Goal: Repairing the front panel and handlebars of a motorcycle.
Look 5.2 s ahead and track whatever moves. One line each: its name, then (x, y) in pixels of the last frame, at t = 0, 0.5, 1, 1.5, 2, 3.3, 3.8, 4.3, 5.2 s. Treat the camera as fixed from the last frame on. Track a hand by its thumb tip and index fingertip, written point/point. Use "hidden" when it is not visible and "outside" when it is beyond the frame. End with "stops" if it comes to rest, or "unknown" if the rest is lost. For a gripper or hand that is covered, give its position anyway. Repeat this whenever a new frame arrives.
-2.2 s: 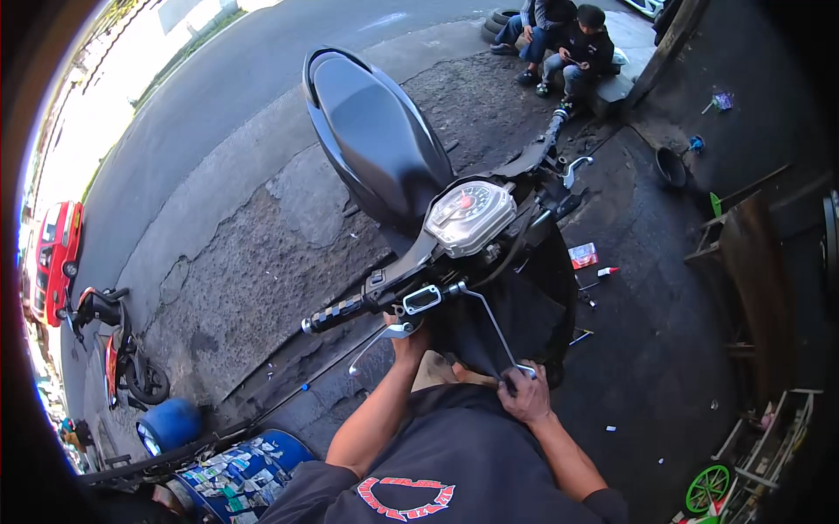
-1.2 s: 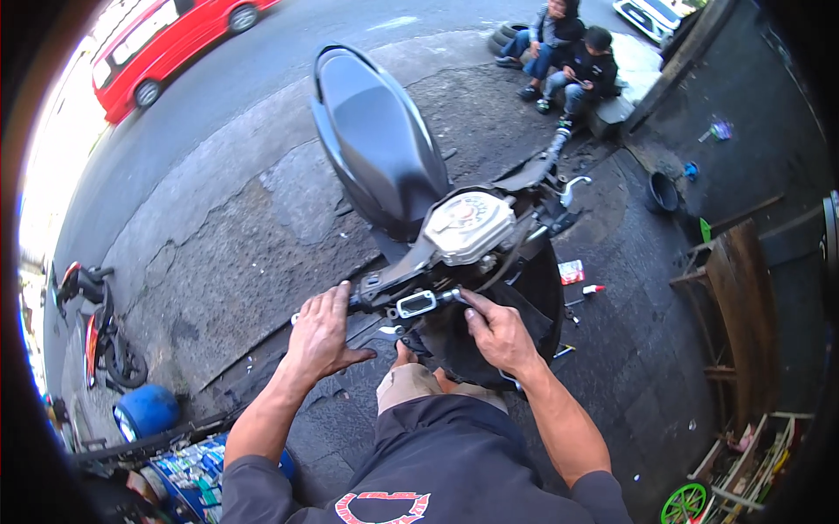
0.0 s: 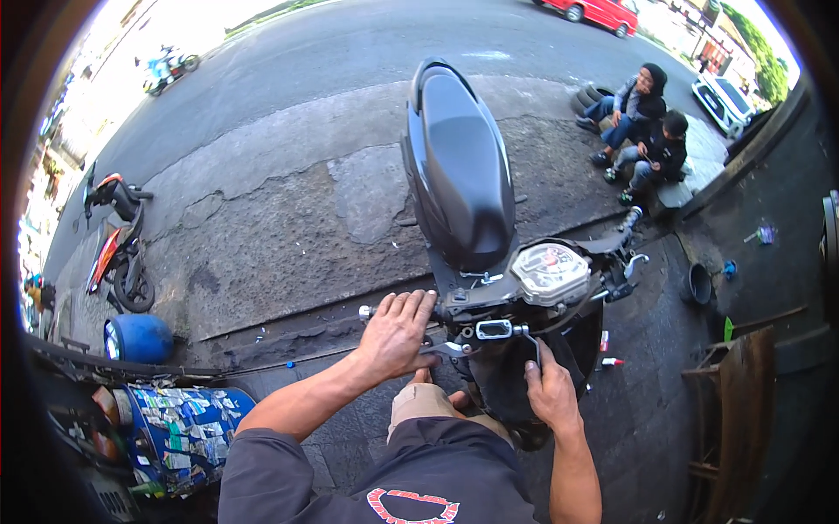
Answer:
left hand: (433, 352)/(429, 292) (430, 341)/(426, 297) (423, 334)/(418, 306) stops
right hand: (532, 360)/(540, 337) (535, 354)/(553, 334) (525, 350)/(548, 344) (531, 342)/(557, 325) (532, 347)/(555, 332) (535, 346)/(539, 349) (534, 350)/(540, 362) (535, 350)/(539, 360) (533, 354)/(532, 357)

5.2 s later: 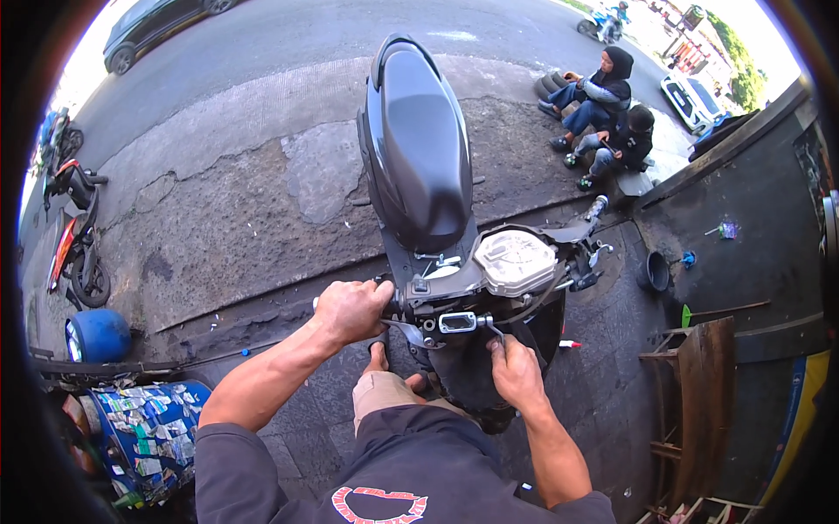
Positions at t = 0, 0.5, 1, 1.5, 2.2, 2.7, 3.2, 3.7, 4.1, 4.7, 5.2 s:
bent metal offset wrench: (502, 341) (494, 336) (497, 333) (508, 336) hidden hidden hidden hidden (491, 334) (492, 356) (492, 356)
motorcycle handlebar with speedometer: (511, 272) (511, 273) (510, 272) (503, 270) (503, 275) (505, 277) (507, 277) (513, 279) (517, 276) (516, 265) (525, 286)
silver brake lever: (409, 333) (407, 332) (409, 333) (409, 333) hidden hidden hidden hidden (393, 347) stops
left hand: (380, 319)/(375, 299) (378, 319)/(376, 298) (381, 322)/(377, 300) (387, 318)/(385, 300) (394, 316)/(393, 300) (397, 314)/(387, 299) (397, 321)/(386, 295) (396, 331)/(390, 295) (393, 349)/(386, 283) (383, 344)/(375, 300) (383, 305)/(397, 334)
right hand: (496, 344)/(495, 348) (490, 340)/(493, 334) (487, 346)/(492, 330) (494, 363)/(510, 335) (492, 364)/(526, 332) (485, 359)/(521, 329) (482, 355)/(519, 327) (475, 348)/(503, 326) (477, 353)/(495, 332) (470, 408)/(489, 401) (431, 356)/(460, 362)

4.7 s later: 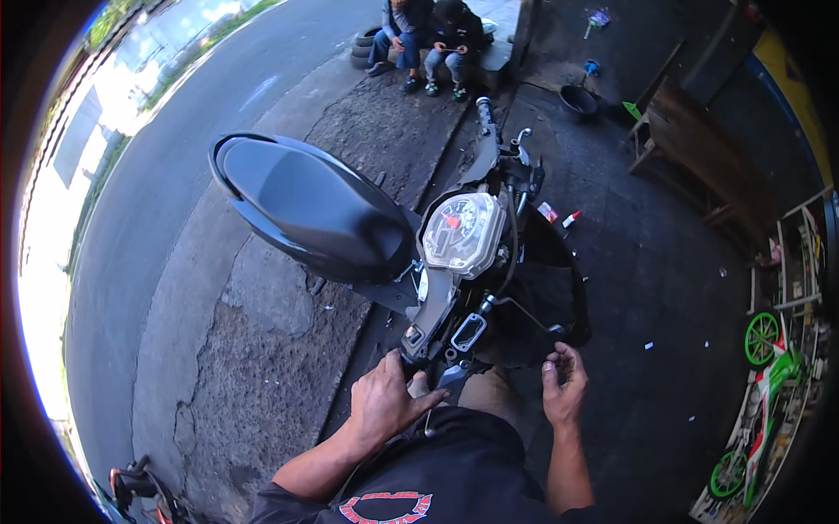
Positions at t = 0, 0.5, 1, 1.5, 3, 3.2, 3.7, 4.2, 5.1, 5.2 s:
black cloth rag: (524, 312) (524, 312) (524, 312) (524, 312) (502, 321) (492, 327) (427, 375) (430, 390) (457, 347) (468, 336)
motorcycle handlebar with speedometer: (465, 244) (497, 257) (508, 259) (513, 263) (468, 241) stops
left hand: (435, 391)/(397, 366) (404, 370)/(438, 371) (402, 373)/(429, 369) (397, 369)/(422, 369) (405, 322)/(414, 324) (401, 326)/(410, 330) (391, 360)/(399, 364) (427, 382)/(431, 381) (396, 341)/(406, 347) (383, 332)/(394, 338)
right hand: (547, 366)/(556, 346) (480, 356)/(506, 338) (524, 348)/(546, 339) (519, 336)/(541, 325) (446, 330)/(465, 302) (453, 341)/(465, 316) (442, 394)/(447, 376) (443, 396)/(449, 385) (469, 365)/(498, 344) (473, 364)/(499, 347)

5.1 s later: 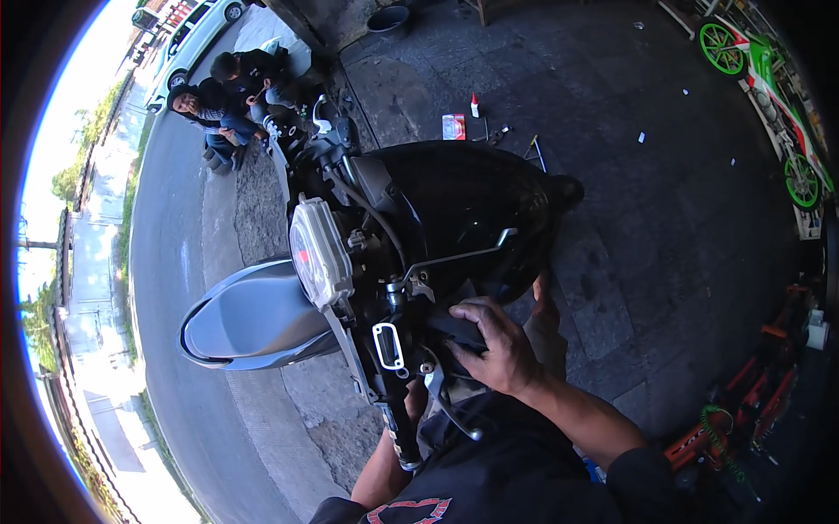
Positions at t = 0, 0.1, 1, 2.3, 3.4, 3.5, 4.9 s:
bent metal offset wrench: (459, 257) (459, 257) (459, 257) (457, 256) (566, 288) (587, 286) (647, 271)
black cloth rag: (450, 327) (450, 309) (442, 288) (451, 249) (463, 244) stops
left hand: (400, 368)/(418, 360) (386, 368)/(405, 361) (389, 327)/(406, 321) (397, 322)/(412, 318) (396, 357)/(405, 357) (412, 359)/(420, 360) (596, 403)/(584, 418)
right hand: (456, 347)/(458, 310) (456, 345)/(456, 316) (440, 307)/(435, 274) (465, 263)/(460, 250) (551, 291)/(554, 273) (587, 296)/(589, 284) (653, 248)/(652, 254)

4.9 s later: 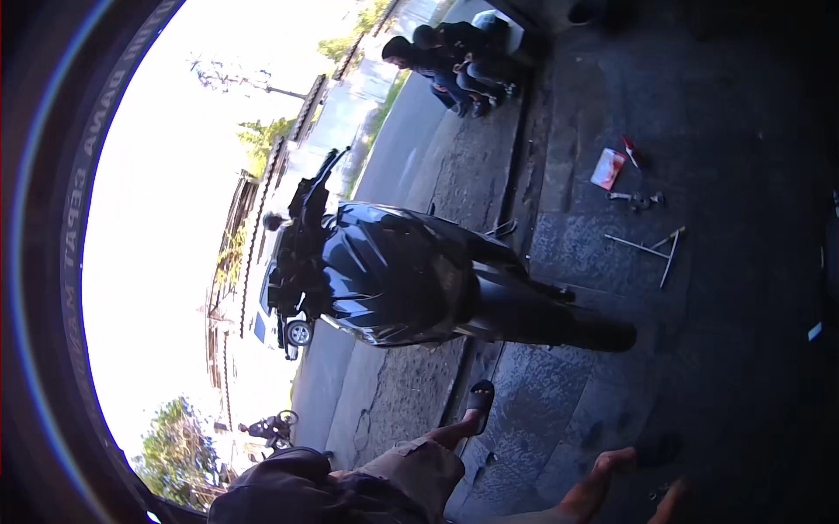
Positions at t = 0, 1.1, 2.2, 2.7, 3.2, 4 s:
bent metal offset wrench: (659, 493) outside (456, 506) (460, 503) (464, 501) (472, 496)
left hand: (398, 474)/(392, 472) (294, 327)/(316, 344) (303, 340)/(314, 345) (301, 335)/(317, 345) (301, 333)/(309, 341) (306, 336)/(318, 348)
right hand: (694, 480)/(689, 484) (477, 522)/(465, 520) (462, 502)/(453, 502) (463, 498)/(457, 500) (477, 432)/(473, 437) (474, 490)/(469, 493)

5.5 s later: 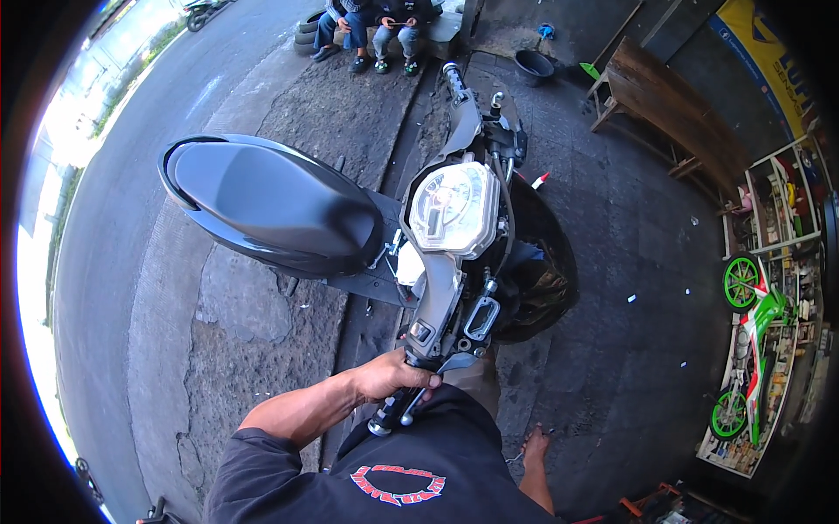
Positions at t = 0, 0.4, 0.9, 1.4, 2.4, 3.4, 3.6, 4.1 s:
bent metal offset wrench: (532, 441) (528, 440) (528, 444) (533, 439) (521, 443) (518, 445) (518, 440) (533, 387)
silver brake lever: (430, 381) (445, 391) (454, 389) (435, 387) (495, 381) (519, 371) (532, 364) (549, 354)
left hand: (438, 381)/(440, 382) (432, 378)/(448, 373) (435, 368)/(455, 378) (445, 368)/(451, 377) (479, 366)/(494, 378) (519, 347)/(520, 363) (532, 338)/(532, 355) (528, 335)/(550, 350)
right hand: (539, 423)/(532, 434) (537, 420)/(530, 431) (530, 426)/(526, 437) (536, 423)/(531, 435) (526, 424)/(520, 435) (522, 427)/(517, 437) (523, 421)/(518, 432) (533, 367)/(519, 379)

